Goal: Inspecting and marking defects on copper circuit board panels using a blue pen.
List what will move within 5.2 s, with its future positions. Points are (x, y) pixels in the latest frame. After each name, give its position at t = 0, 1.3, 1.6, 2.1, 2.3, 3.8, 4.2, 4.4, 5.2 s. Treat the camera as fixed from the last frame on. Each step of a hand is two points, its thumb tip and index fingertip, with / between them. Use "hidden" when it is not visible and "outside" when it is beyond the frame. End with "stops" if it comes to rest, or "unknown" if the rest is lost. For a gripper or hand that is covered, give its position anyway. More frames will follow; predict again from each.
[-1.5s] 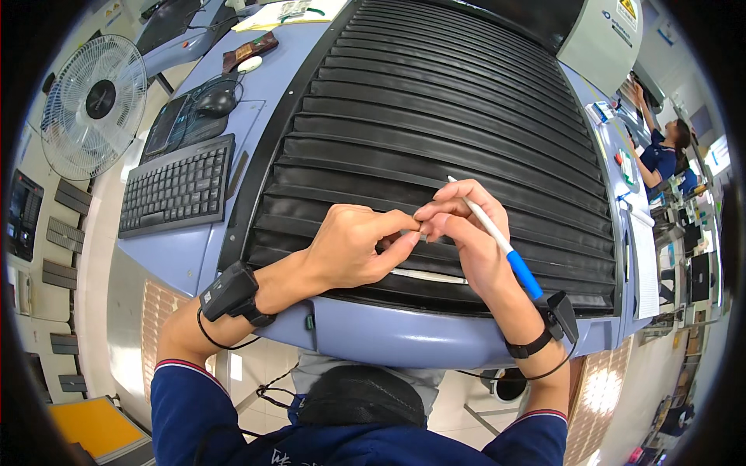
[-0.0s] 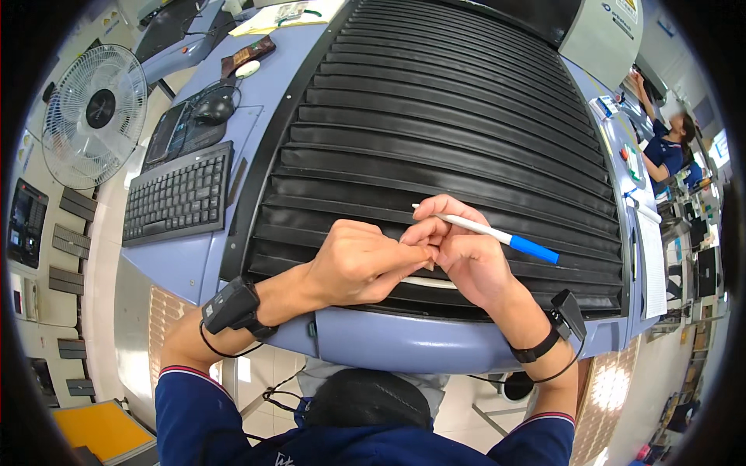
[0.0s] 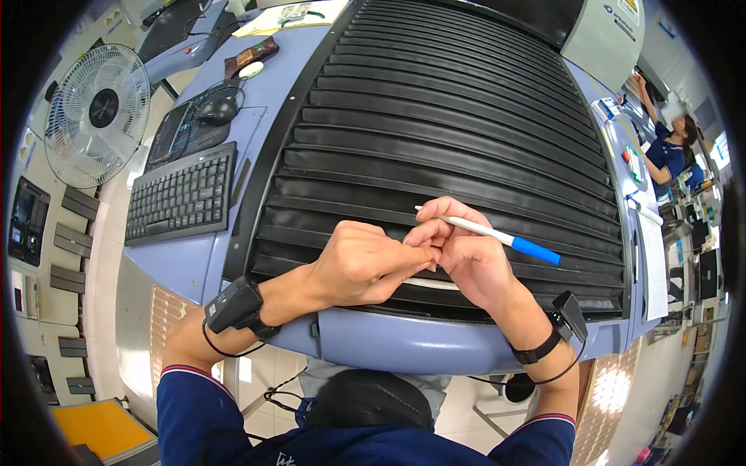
white pen with blue cap: (488, 233) (486, 228) (488, 229) (496, 219) (493, 208) (557, 187) (509, 202) (499, 206) (560, 118)
copper circuit board panel: hidden hidden hidden hidden hidden (426, 101) (426, 101) (432, 112) (489, 94)
left hand: (422, 266)/(431, 258) (418, 266)/(431, 260) (418, 262)/(431, 257) (433, 255)/(437, 253) (440, 251)/(429, 252) (333, 135)/(297, 99) (345, 161)/(317, 125) (305, 103)/(293, 94) (362, 146)/(347, 94)
right hand: (448, 261)/(423, 217) (449, 254)/(423, 215) (453, 254)/(426, 214) (475, 238)/(443, 197) (483, 227)/(448, 183) (528, 157)/(536, 142) (483, 186)/(498, 158) (474, 192)/(489, 161) (534, 116)/(519, 116)

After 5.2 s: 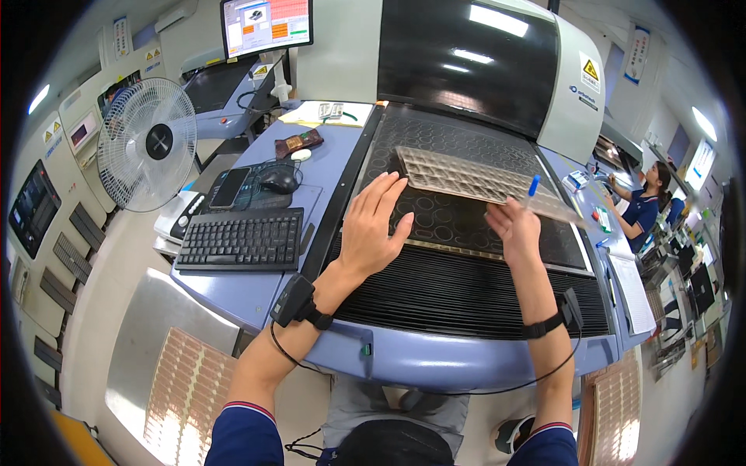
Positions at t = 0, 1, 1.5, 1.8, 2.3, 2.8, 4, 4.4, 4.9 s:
white pen with blue cap: (530, 193) (491, 268) (484, 264) (487, 268) (486, 256) (490, 256) (351, 269) (309, 261) (307, 256)
copper circuit board panel: (484, 183) (460, 198) (459, 199) (467, 204) (463, 204) (463, 204) hidden hidden hidden
white craft knife: (454, 316) (454, 316) (454, 316) (454, 316) (454, 316) (454, 316) (244, 326) (228, 354) (365, 360)
left hand: (409, 217)/(403, 183) (384, 244)/(364, 223) (365, 235)/(344, 217) (231, 255)/(210, 239) (379, 317)/(383, 304) (454, 340)/(450, 334) (255, 326)/(248, 317) (235, 352)/(224, 341) (380, 355)/(375, 347)
right hand: (513, 195)/(503, 198) (478, 264)/(486, 246) (471, 261)/(479, 243) (473, 264)/(481, 247) (473, 243)/(478, 225) (478, 244)/(483, 231) (361, 263)/(359, 253) (337, 248)/(324, 229) (420, 410)/(416, 395)

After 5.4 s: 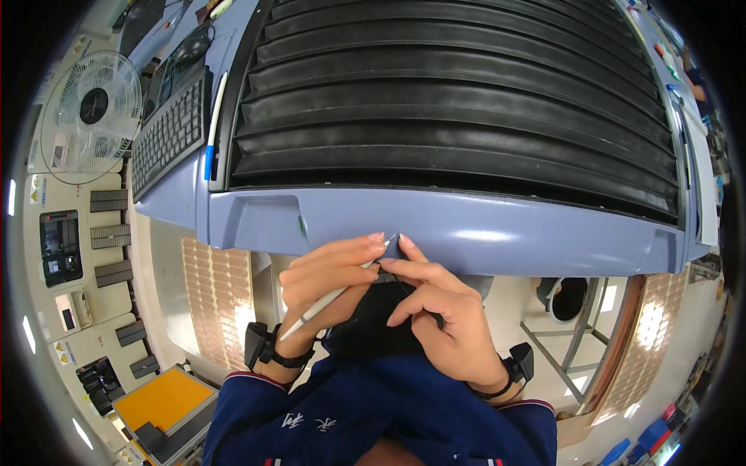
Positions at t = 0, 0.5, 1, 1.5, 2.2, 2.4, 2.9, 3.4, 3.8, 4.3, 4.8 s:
white craft knife: (332, 294) (332, 292) (361, 298) (362, 299) (358, 287) (360, 286) (362, 288) (355, 290) (354, 294) (345, 299) (340, 298)
left hand: (373, 269)/(371, 269) (374, 270)/(361, 264) (403, 278)/(393, 262) (410, 278)/(405, 264) (405, 271)/(397, 259) (407, 268)/(402, 256) (404, 262)/(401, 253) (406, 261)/(399, 252) (404, 268)/(388, 258) (398, 266)/(387, 259) (389, 265)/(379, 257)
right hand: (417, 313)/(398, 322) (436, 344)/(423, 348) (438, 393)/(498, 235) (514, 339)/(497, 221) (526, 318)/(496, 214) unknown

